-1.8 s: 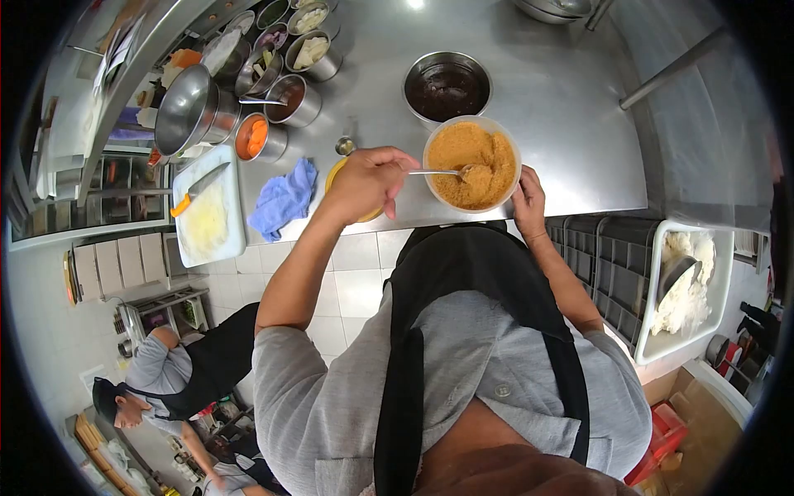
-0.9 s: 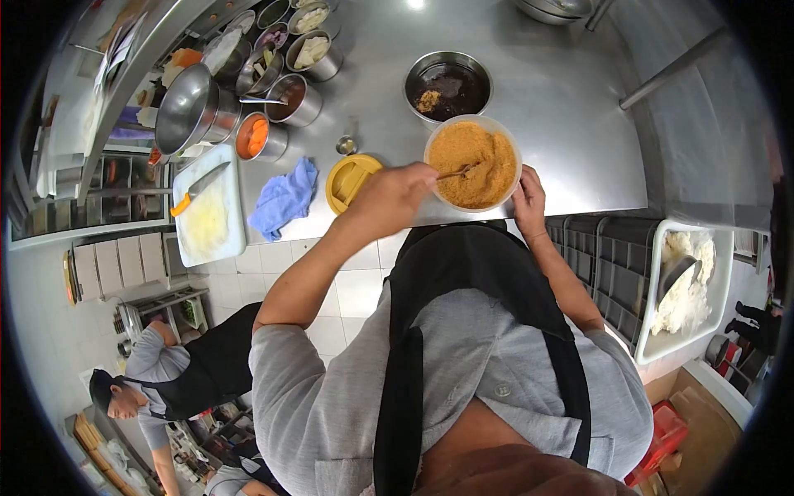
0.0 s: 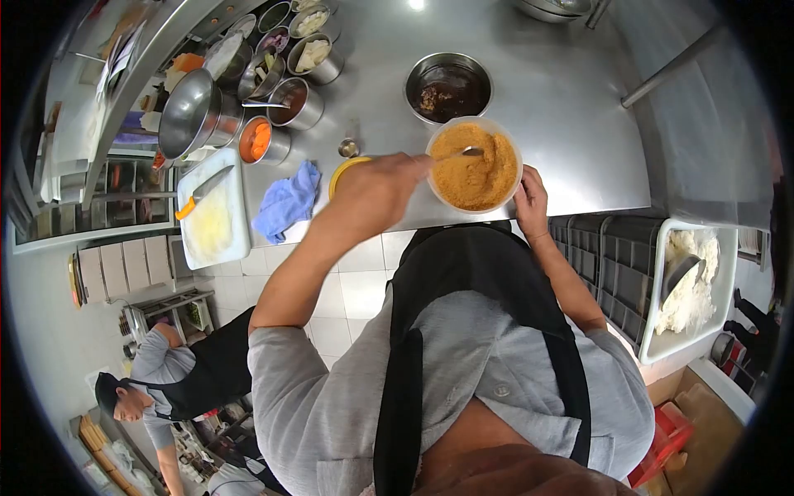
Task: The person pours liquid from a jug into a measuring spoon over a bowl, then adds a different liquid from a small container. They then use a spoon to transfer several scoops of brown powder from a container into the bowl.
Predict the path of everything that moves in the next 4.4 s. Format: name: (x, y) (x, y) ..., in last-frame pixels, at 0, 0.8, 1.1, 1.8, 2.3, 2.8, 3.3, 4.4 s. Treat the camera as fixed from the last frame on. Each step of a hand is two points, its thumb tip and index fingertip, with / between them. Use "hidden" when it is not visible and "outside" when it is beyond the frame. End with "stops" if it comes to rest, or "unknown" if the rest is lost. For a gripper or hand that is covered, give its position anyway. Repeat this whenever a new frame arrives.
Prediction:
long metal spoon: (452, 155) (423, 92) (444, 160) (428, 126) (446, 160) (441, 159) (442, 133) (445, 131)
left hand: (415, 172)/(424, 160) (386, 105)/(393, 95) (406, 189)/(419, 170) (377, 126)/(391, 127) (419, 178)/(427, 169) (395, 152)/(404, 156) (397, 154)/(406, 140) (398, 163)/(407, 146)

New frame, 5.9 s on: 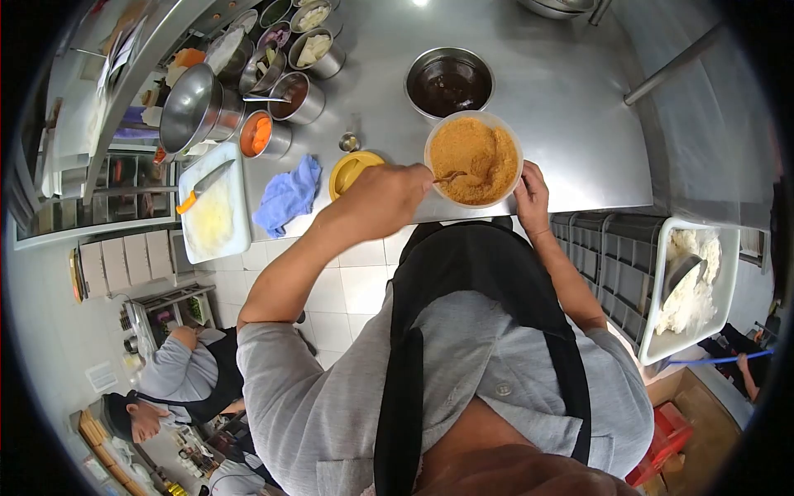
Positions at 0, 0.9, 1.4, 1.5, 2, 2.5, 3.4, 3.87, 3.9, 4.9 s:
long metal spoon: (452, 176) (442, 104) (451, 170) (444, 154) (434, 84) (453, 174) (451, 161) (438, 151) (433, 141) (450, 171)
left hand: (421, 187)/(424, 180) (394, 133)/(407, 117) (412, 160)/(418, 165) (396, 143)/(407, 147) (387, 129)/(399, 111) (422, 171)/(427, 172) (426, 180)/(438, 169) (389, 137)/(402, 144) (383, 128)/(397, 135) (411, 159)/(417, 165)

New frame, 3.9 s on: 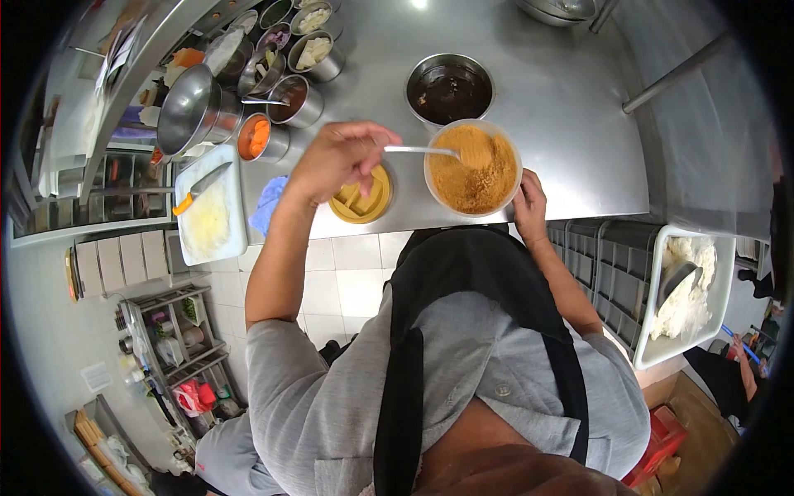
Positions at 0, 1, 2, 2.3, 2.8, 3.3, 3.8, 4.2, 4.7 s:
long metal spoon: (434, 150) (450, 180) (455, 185) (432, 150) (447, 131) (474, 180) (445, 165) (458, 174) (432, 119)
left hand: (385, 137)/(397, 143) (412, 168)/(417, 173) (432, 187)/(437, 181) (385, 138)/(396, 144) (401, 167)/(411, 145) (446, 201)/(460, 182) (433, 209)/(437, 203) (434, 185)/(441, 176) (383, 134)/(396, 128)

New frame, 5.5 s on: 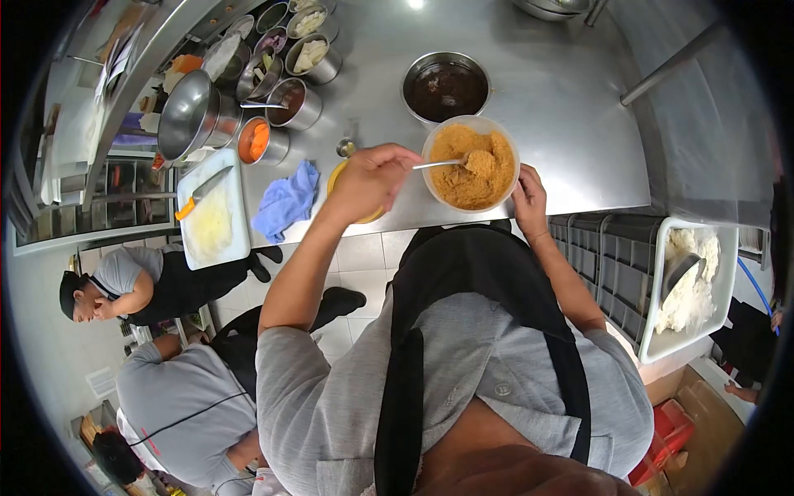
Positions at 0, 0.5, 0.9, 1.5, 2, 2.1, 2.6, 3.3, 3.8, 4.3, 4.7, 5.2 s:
long metal spoon: (450, 162) (428, 104) (451, 171) (416, 91) (449, 171) (443, 159) (445, 148) (426, 110) (451, 174) (432, 143) (418, 72) (453, 175)
left hand: (409, 162)/(417, 164) (393, 145)/(400, 129) (420, 171)/(428, 175) (386, 132)/(391, 117) (417, 171)/(422, 173) (400, 157)/(410, 159) (411, 170)/(419, 156) (372, 128)/(386, 122) (425, 191)/(434, 180) (382, 141)/(397, 140) (379, 119)/(384, 103) (424, 177)/(430, 173)

